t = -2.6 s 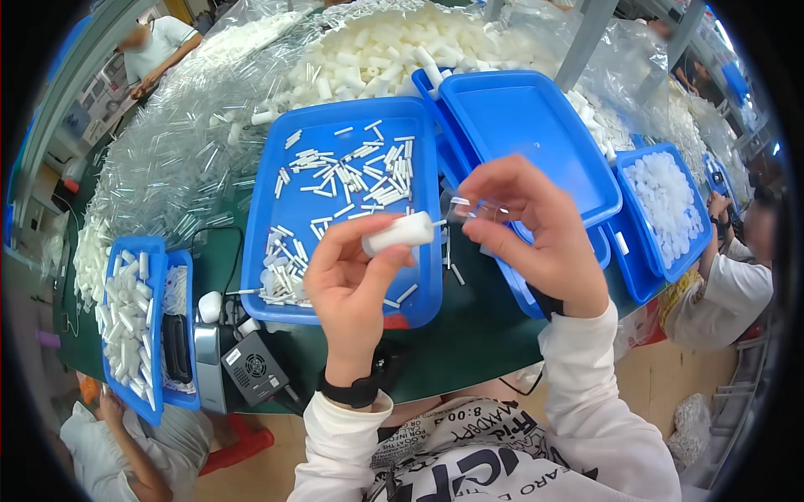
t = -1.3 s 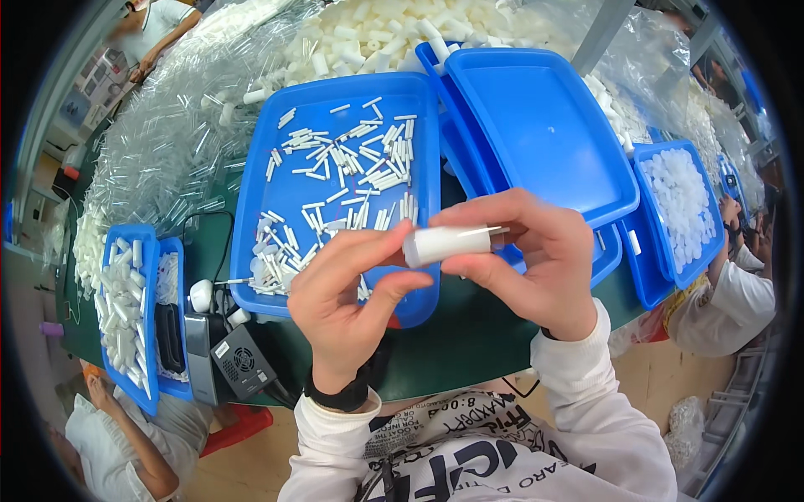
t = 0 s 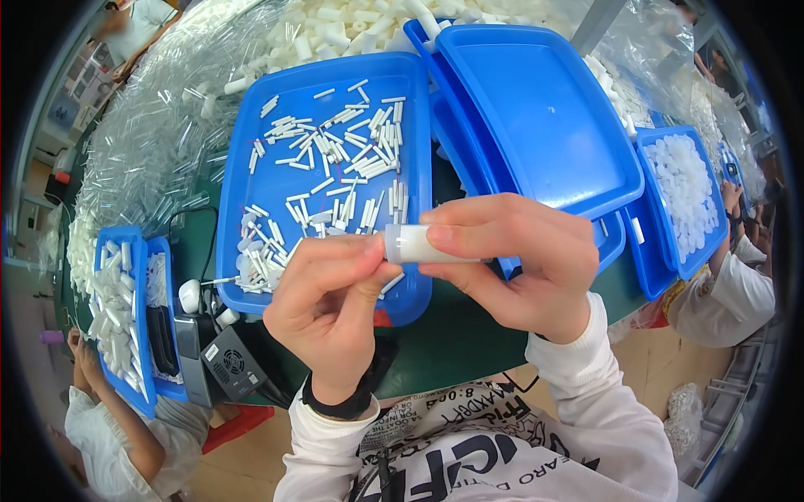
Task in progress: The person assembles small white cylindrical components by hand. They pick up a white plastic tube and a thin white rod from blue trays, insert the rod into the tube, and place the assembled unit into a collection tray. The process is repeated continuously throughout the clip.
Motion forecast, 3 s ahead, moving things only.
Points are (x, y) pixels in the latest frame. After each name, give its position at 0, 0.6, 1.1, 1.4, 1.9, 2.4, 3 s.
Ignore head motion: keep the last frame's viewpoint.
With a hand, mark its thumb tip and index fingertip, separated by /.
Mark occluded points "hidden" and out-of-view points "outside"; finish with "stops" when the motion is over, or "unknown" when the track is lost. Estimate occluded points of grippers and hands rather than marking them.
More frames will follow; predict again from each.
white tube with capped rod: (430, 243) (445, 243) (444, 264) (454, 244) (457, 263) (448, 236) (681, 361)
clear plastic sleeve: (440, 243) (457, 242) (453, 264) (463, 245) (468, 262) (457, 238) (678, 347)
left hand: (390, 261)/(379, 248) (405, 273)/(387, 251) (415, 279)/(397, 278) (428, 288)/(396, 267) (429, 283)/(398, 252) (418, 253)/(401, 226) (494, 466)/(446, 409)
right hand: (435, 262)/(441, 237) (437, 278)/(443, 218) (441, 271)/(450, 234) (461, 250)/(459, 228) (455, 267)/(451, 229) (450, 250)/(451, 216) unknown

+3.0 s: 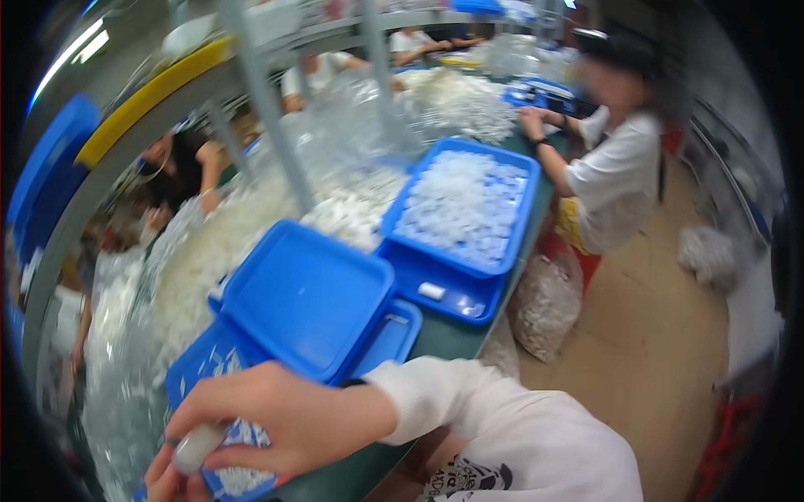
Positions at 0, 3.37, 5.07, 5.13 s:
left hand: (188, 471)/(169, 456) (184, 423)/(176, 423) unknown
right hand: (223, 459)/(181, 431) (213, 415)/(192, 396) (730, 358)/(743, 351) (726, 345)/(740, 336)

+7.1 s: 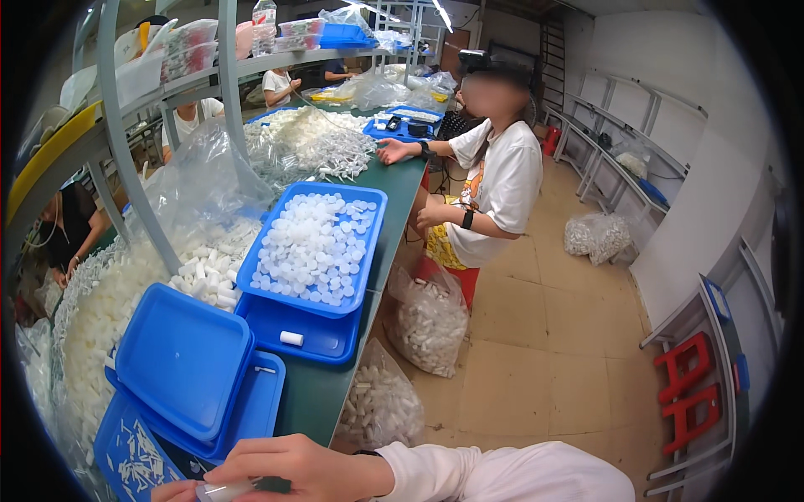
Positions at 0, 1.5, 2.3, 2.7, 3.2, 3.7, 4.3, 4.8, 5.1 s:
white tube with capped rod: (222, 491) (256, 487) (254, 474) (269, 477) (295, 464) (344, 488) outside (290, 486) (280, 499)
clear plastic sleeve: (230, 489) (260, 486) (259, 472) (273, 475) (299, 462) (349, 485) outside (296, 484) (285, 498)
left hand: (211, 501)/(188, 485) outside/(231, 497) (244, 491)/(226, 479) (259, 493)/(242, 484) (285, 483)/(271, 470) outside/(320, 500) outside outside/(238, 478) outside
right hand: outside/(218, 479) (266, 495)/(243, 476) (269, 484)/(243, 460) (281, 483)/(255, 464) (307, 474)/(284, 454) (352, 501)/(324, 484) outside outside/(278, 476) outside/(263, 488)

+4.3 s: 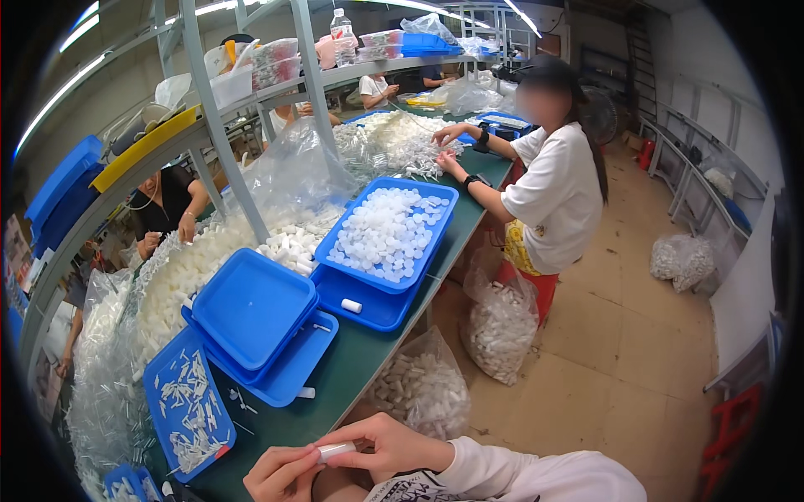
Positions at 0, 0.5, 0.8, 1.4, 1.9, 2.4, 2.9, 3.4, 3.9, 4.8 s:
white tube with capped rod: (335, 452) (285, 394) (272, 399) (283, 405) (317, 410) (325, 412) (303, 418) (299, 422) (319, 423) hidden
clear plastic sleeve: (339, 451) (290, 394) (276, 398) (287, 405) (321, 409) (329, 412) (307, 417) (303, 422) (323, 423) hidden
left hand: (314, 465)/(314, 455) (275, 409)/(250, 376) (266, 419)/(244, 392) (275, 413)/(261, 399) (300, 424)/(294, 408) (307, 424)/(304, 410) (286, 428)/(281, 416) (282, 431)/(280, 419) (303, 431)/(298, 423) (265, 474)/(258, 465)
right hand: (336, 463)/(319, 444) (287, 411)/(281, 384) (274, 412)/(263, 385) (284, 403)/(264, 394) (328, 419)/(314, 394) (326, 423)/(316, 404) (329, 416)/(324, 404) (321, 419)/(317, 413) (335, 430)/(329, 414) (457, 377)/(463, 375)

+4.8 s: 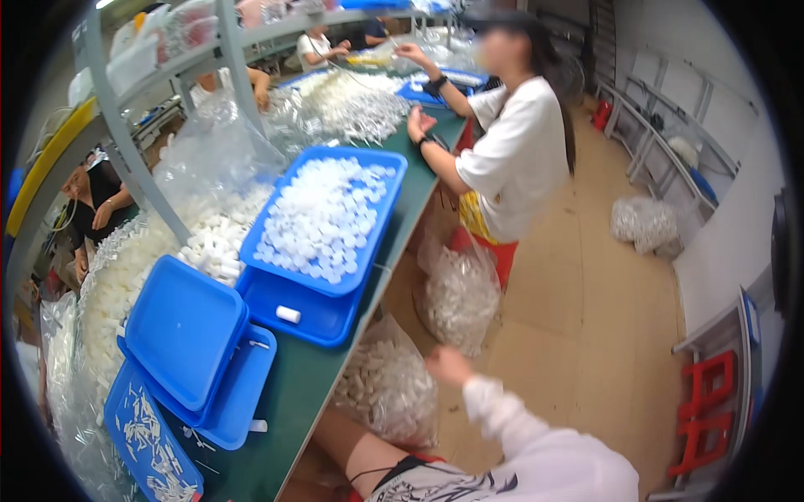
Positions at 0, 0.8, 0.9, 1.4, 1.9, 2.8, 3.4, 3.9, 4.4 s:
thin white rod with translucent cap: hidden hidden hidden hidden outside (141, 436) (119, 472) (91, 452) (83, 435)
left hand: outside (166, 454)/(159, 448) (177, 445)/(167, 437) (163, 465)/(155, 461) outside/(152, 495) (143, 445)/(114, 418) (111, 472)/(91, 459) unknown
right hand: (424, 367)/(430, 362) (296, 499)/(287, 486) (291, 492)/(282, 482) (307, 469)/(303, 463) (336, 438)/(329, 431) (199, 436)/(192, 432) (207, 426)/(192, 408) (89, 410)/(70, 393) (99, 427)/(79, 402)

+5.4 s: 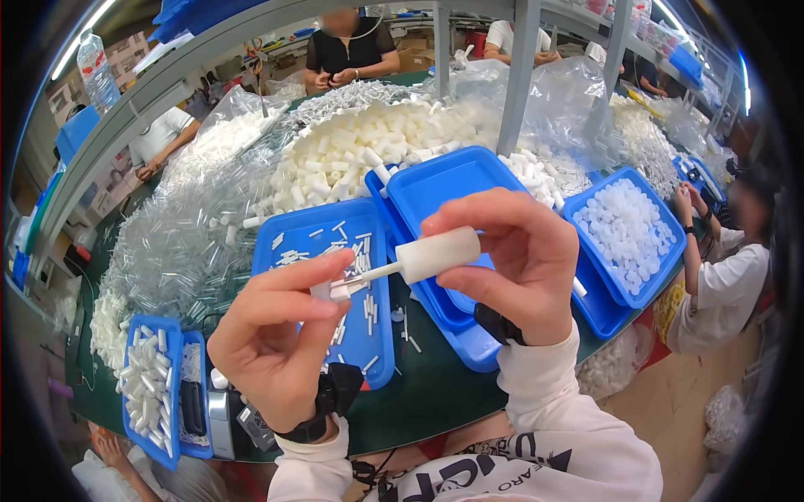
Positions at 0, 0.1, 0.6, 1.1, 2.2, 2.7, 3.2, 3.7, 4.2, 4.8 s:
thin white rod with translucent cap: (371, 276) (376, 272) (398, 274) (397, 290) (110, 293) (112, 323) (223, 274) (365, 303) (344, 304) (370, 274)
white plastic tube: (437, 254) (442, 254) (410, 273) (410, 285) (109, 289) (111, 322) (222, 274) (357, 305) (336, 306) (362, 275)
clear plastic sleeve: hidden hidden hidden hidden hidden hidden (316, 259) (441, 297) (412, 290) (425, 256)
left hand: (351, 312)/(320, 314) (352, 298)/(336, 300) (365, 298)/(339, 267) (370, 313)/(345, 283) (118, 330)/(107, 313) (118, 361)/(107, 325) (237, 286)/(194, 285) (341, 332)/(298, 319) (346, 322)/(315, 298) (368, 291)/(357, 268)
right hand: (442, 283)/(447, 231) (445, 282)/(447, 229) (433, 296)/(424, 241) (425, 304)/(424, 255) (309, 286)/(310, 264) (239, 273)/(234, 263) (311, 273)/(304, 241) (416, 331)/(391, 283) (400, 318)/(376, 267) (416, 288)/(399, 238)

